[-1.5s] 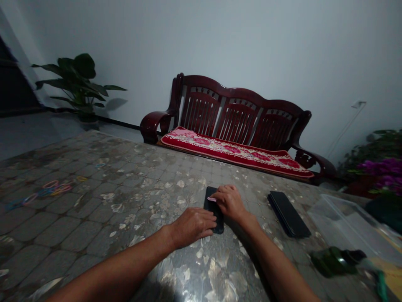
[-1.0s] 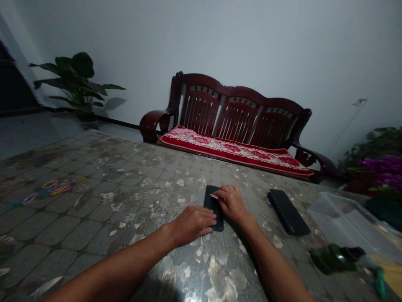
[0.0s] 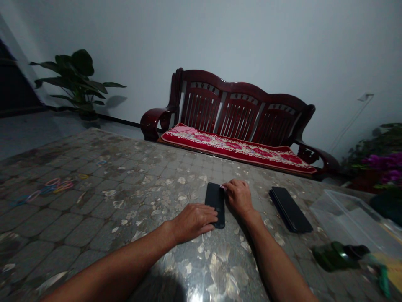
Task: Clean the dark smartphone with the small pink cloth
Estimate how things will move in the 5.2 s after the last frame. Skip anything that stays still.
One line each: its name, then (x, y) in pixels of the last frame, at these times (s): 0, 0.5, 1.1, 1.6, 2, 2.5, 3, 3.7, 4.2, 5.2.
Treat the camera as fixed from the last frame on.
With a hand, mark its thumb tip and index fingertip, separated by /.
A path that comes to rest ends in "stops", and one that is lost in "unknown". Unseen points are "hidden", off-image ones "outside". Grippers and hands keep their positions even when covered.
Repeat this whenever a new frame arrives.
dark smartphone: (215, 205) (215, 205) (215, 205) (215, 205) (215, 205) (215, 205) (215, 205) (216, 205) (214, 203) (205, 200)
small pink cloth: (222, 186) (224, 189) (220, 190) (221, 188) (219, 194) (218, 188) (213, 185) (230, 184) (231, 185) (221, 189)
left hand: (214, 229)/(218, 224) (214, 229)/(218, 223) (214, 228)/(218, 224) (214, 228)/(218, 224) (213, 228)/(218, 224) (213, 228)/(218, 223) (215, 228)/(219, 224) (201, 210)/(221, 188) (200, 207)/(213, 186) (196, 219)/(199, 204)
right hand: (227, 188)/(222, 188) (226, 189)/(224, 193) (220, 190)/(219, 192) (224, 190)/(220, 191) (220, 195)/(217, 196) (222, 189)/(219, 190) (216, 187)/(213, 187) (229, 185)/(227, 185) (230, 186)/(227, 186) (222, 190)/(220, 193)

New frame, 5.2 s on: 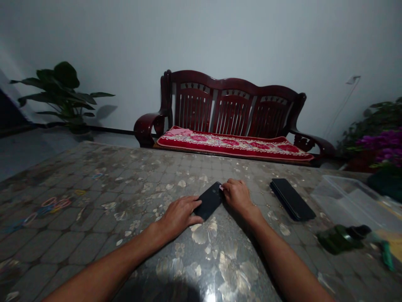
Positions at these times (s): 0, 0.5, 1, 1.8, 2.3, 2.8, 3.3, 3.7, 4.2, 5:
small pink cloth: (222, 187) (218, 183) (211, 191) (212, 186) (214, 185) (211, 194) (212, 184) (214, 182) (213, 189) (213, 180)
left hand: (201, 221)/(202, 205) (203, 225)/(204, 210) (205, 225)/(203, 214) (211, 227)/(205, 218) (214, 224)/(205, 218) (205, 223)/(207, 212) (206, 223)/(206, 212) (206, 223)/(206, 213) (205, 223)/(206, 213) (206, 218)/(206, 210)
right hand: (223, 189)/(221, 191) (222, 184)/(218, 185) (215, 190)/(211, 192) (216, 187)/(211, 188) (217, 186)/(212, 187) (215, 192)/(211, 194) (215, 185)/(211, 186) (216, 183)/(213, 184) (216, 189)/(213, 190) (214, 181)/(211, 182)

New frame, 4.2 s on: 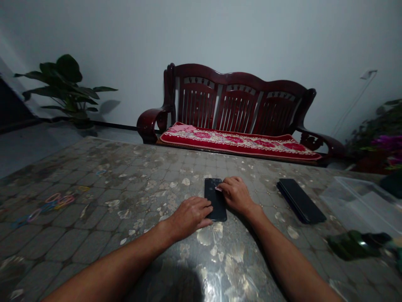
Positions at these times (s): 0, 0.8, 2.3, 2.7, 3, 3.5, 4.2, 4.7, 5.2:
small pink cloth: (219, 189) (218, 180) (217, 184) (218, 187) (217, 188) (220, 185) (221, 189) (221, 185) (215, 195)
left hand: (210, 223)/(211, 214) (211, 219)/(211, 210) (200, 185)/(212, 181) (199, 182)/(212, 181) (199, 182)/(212, 181) (199, 182)/(212, 181) (198, 183)/(212, 180) (199, 183)/(212, 181) (203, 183)/(212, 181)
right hand: (222, 188)/(218, 190) (219, 180)/(216, 181) (220, 186)/(216, 187) (221, 188)/(217, 189) (221, 189)/(217, 190) (223, 186)/(219, 187) (225, 191)/(220, 191) (223, 187)/(219, 187) (219, 193)/(215, 195)

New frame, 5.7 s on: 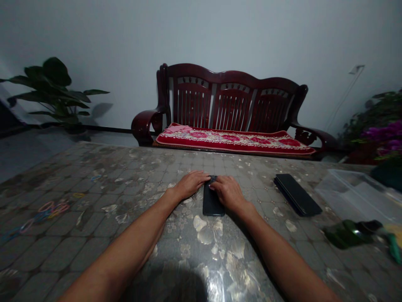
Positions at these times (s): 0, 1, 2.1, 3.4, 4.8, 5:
small pink cloth: (212, 188) (208, 195) (213, 189) (218, 189) (211, 194) (211, 191)
right hand: (213, 188)/(211, 190) (213, 195)/(207, 196) (215, 189)/(211, 191) (222, 190)/(218, 191) (213, 195)/(210, 196) (212, 192)/(211, 193)

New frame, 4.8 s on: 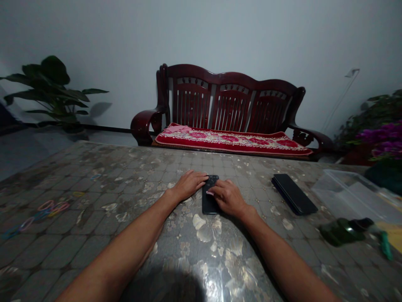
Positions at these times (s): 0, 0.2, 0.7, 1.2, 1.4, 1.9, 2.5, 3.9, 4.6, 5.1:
small pink cloth: (210, 193) (210, 190) (208, 193) (207, 207) (206, 206) (209, 213) (215, 214) (218, 199) (219, 203) (221, 192)
right hand: (212, 194)/(209, 196) (211, 191)/(210, 193) (211, 194)/(206, 195) (211, 207)/(206, 210) (211, 207)/(205, 209) (212, 211)/(206, 216) (220, 209)/(213, 215) (224, 201)/(216, 200) (225, 203)/(218, 204) (225, 194)/(219, 194)

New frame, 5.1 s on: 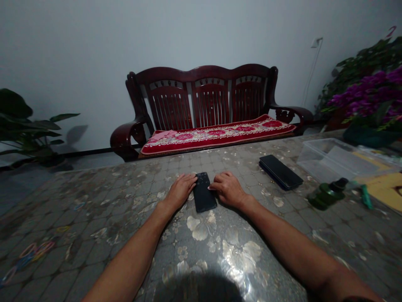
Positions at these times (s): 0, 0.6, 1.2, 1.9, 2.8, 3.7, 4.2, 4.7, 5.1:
dark smartphone: (204, 192) (204, 192) (200, 194) (201, 191) (202, 192) (203, 192) (196, 185) stops
small pink cloth: (210, 188) (212, 186) (209, 185) (208, 183) (212, 182) (212, 178) stops
left hand: (194, 184)/(198, 180) (200, 188)/(200, 181) (203, 194)/(203, 180) (202, 209)/(203, 181) (194, 213)/(205, 186) (190, 205)/(207, 187) (191, 194)/(203, 188) (187, 194)/(189, 192) (181, 196)/(188, 189)
right hand: (214, 189)/(210, 191) (213, 186)/(213, 188) (213, 189)/(210, 189) (210, 185)/(209, 186) (215, 183)/(213, 185) (215, 180)/(209, 179) stops

